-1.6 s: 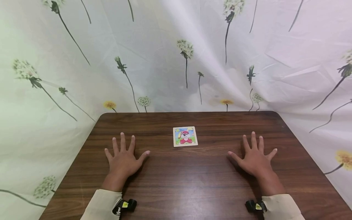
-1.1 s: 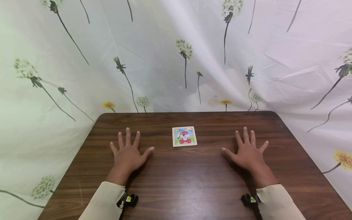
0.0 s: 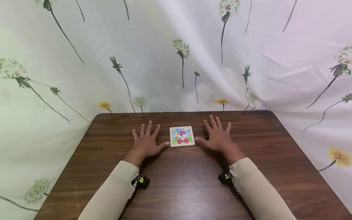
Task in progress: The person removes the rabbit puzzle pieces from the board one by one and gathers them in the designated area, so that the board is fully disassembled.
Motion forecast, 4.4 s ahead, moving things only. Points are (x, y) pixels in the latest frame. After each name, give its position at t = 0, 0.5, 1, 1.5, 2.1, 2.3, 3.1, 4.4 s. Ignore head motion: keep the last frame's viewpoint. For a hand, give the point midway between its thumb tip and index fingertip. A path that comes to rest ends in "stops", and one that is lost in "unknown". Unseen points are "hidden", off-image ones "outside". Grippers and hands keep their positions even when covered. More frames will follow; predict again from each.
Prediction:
left hand: (157, 133) (164, 134) stops
right hand: (193, 128) (181, 130) (171, 134) (170, 135) (170, 134) (169, 131) stops

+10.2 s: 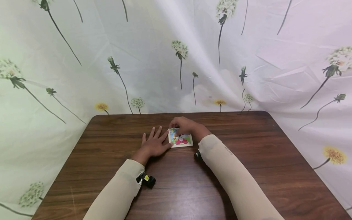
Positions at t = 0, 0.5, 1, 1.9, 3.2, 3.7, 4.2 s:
blue-green corner puzzle piece: (173, 131) (176, 131) (178, 131) (188, 131) (194, 132) stops
right hand: (165, 132) (166, 134) (167, 135) (181, 130) (188, 130) stops

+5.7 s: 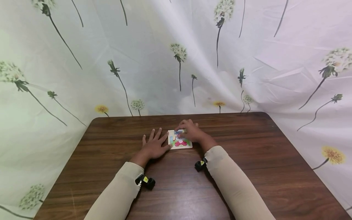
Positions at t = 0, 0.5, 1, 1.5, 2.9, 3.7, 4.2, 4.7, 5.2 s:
blue-pink edge puzzle piece: (179, 133) (179, 133) (179, 132) (179, 132) (181, 132) (187, 132) (196, 129) (201, 130) (203, 132)
right hand: (169, 133) (169, 135) (169, 135) (169, 135) (172, 131) (181, 130) (190, 128) (195, 129) (198, 130)

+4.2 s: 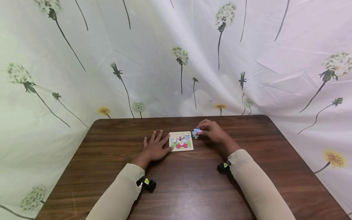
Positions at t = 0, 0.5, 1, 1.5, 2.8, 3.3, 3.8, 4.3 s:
blue-pink edge puzzle piece: (197, 131) (202, 133) stops
right hand: (191, 131) (196, 131) (199, 132) (197, 134) (196, 131) (193, 130) (188, 131) (182, 135)

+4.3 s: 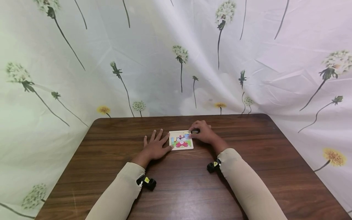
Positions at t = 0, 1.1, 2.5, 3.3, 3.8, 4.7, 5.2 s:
blue-yellow corner puzzle piece: (187, 134) (187, 135) (198, 132) (207, 131) (210, 131) stops
right hand: (182, 134) (181, 134) (193, 131) (202, 131) (205, 131) (207, 133) (207, 133)

